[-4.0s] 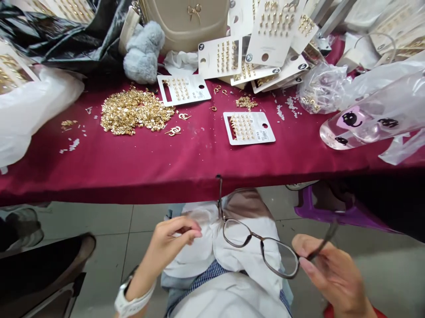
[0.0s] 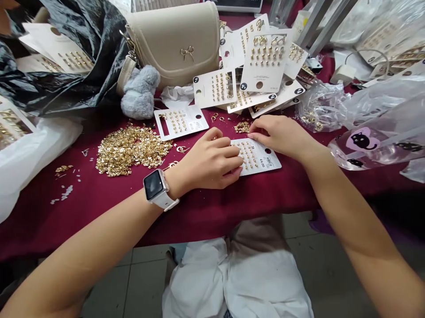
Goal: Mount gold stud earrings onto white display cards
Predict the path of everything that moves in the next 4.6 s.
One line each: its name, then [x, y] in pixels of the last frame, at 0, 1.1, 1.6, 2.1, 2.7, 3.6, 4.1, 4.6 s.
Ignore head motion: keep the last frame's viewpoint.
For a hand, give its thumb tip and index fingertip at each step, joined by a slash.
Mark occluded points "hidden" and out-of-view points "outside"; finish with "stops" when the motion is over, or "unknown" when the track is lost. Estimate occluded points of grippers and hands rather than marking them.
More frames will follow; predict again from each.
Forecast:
white earring display card with gold studs: [255, 156] [248, 154] [245, 156] stops
left hand: [243, 164]/[231, 167] [236, 165]/[232, 172] [234, 166]/[232, 172] [229, 166]/[225, 174] stops
right hand: [252, 134]/[250, 136] [245, 161]/[242, 163] [241, 164]/[239, 166] [239, 165]/[237, 165] [239, 165]/[237, 167] [244, 161]/[235, 171] [242, 161]/[238, 173] [244, 161]/[238, 172]

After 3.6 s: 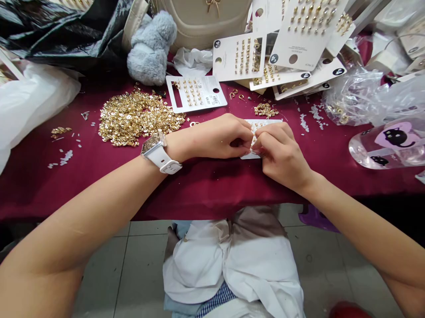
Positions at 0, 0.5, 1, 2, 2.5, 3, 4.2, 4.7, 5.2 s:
white earring display card with gold studs: [259, 139] [259, 139] [259, 137] [259, 138] [259, 137] [258, 137] [259, 140] [263, 140] [269, 143]
left hand: [248, 149]/[241, 157] [248, 150]/[242, 158] [246, 150]/[241, 157] [245, 150]/[240, 155] [244, 150]/[241, 156] [245, 150]/[243, 156] [248, 145]/[245, 150] [248, 143]/[241, 144] [248, 158]/[256, 134]
right hand: [262, 144]/[251, 154] [260, 144]/[254, 156] [261, 145]/[255, 156] [257, 148]/[253, 149] [255, 145]/[251, 146] [253, 145]/[252, 147] [249, 139]/[252, 144] [339, 97]/[336, 112] [303, 132]/[301, 134]

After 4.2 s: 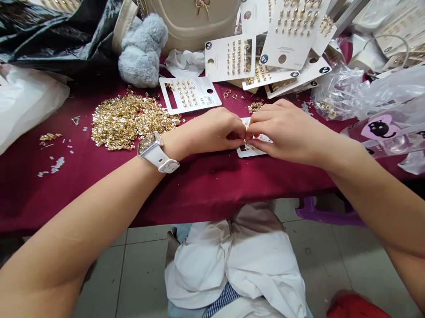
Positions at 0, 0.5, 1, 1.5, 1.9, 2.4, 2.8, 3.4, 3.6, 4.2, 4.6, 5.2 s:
white earring display card with gold studs: [256, 137] [260, 137] [265, 139] [265, 142] stops
left hand: [245, 143]/[242, 147] [245, 141]/[239, 142] [246, 155]/[253, 132] [247, 136]/[243, 133] [246, 131]/[242, 132] [245, 133]/[240, 136] [245, 133]/[240, 137] [244, 133]/[240, 138] [245, 134]/[241, 138] [247, 134]/[241, 139] stops
right hand: [246, 136]/[249, 142] [328, 93]/[326, 107] [296, 128]/[294, 130] [268, 116]/[274, 113] [260, 119]/[259, 125] [257, 118]/[256, 121] [254, 124]/[249, 130] [254, 121]/[253, 133] [254, 121]/[253, 132] [247, 120]/[256, 136] [259, 123]/[253, 129] [253, 128]/[252, 135]

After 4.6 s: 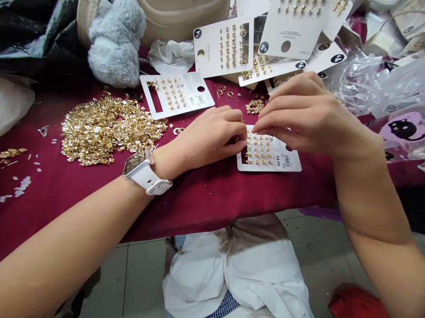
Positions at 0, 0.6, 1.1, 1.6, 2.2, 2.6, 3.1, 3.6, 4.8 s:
right hand: [258, 129]/[251, 136] [251, 135]/[251, 142] stops

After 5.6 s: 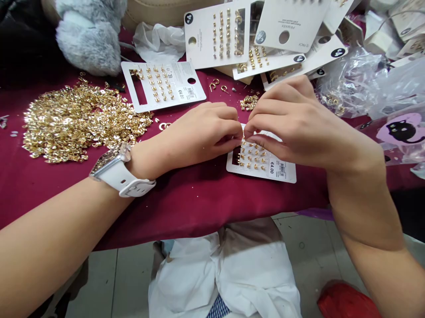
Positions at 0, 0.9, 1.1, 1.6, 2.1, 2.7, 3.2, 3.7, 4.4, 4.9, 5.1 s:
left hand: [244, 137]/[234, 141] [242, 140]/[234, 144] [242, 140]/[235, 144] [242, 141]/[235, 144] [242, 141]/[236, 144] [257, 151]/[264, 134] [193, 313]/[206, 301] unknown
right hand: [245, 133]/[247, 137] [247, 134]/[248, 138] [247, 134]/[248, 138] [248, 133]/[249, 141] [246, 135]/[250, 143] [316, 232]/[293, 222] outside [308, 248]/[292, 246] [272, 115]/[270, 118] [272, 110]/[266, 116] [263, 127]/[261, 129]

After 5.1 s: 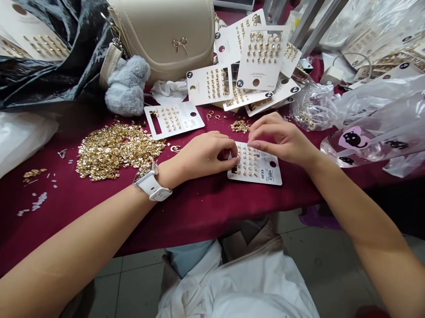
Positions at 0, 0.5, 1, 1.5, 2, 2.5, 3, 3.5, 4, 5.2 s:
white earring display card with gold studs: [254, 163] [251, 155] [249, 151] stops
right hand: [247, 144]/[247, 145] [241, 155]/[241, 156] [235, 151]/[237, 152] [237, 150]/[239, 152] [238, 150]/[238, 153] [236, 154]/[238, 155] [236, 153]/[240, 152] [237, 154]/[242, 154] [237, 155]/[243, 155] [241, 151]/[239, 153]

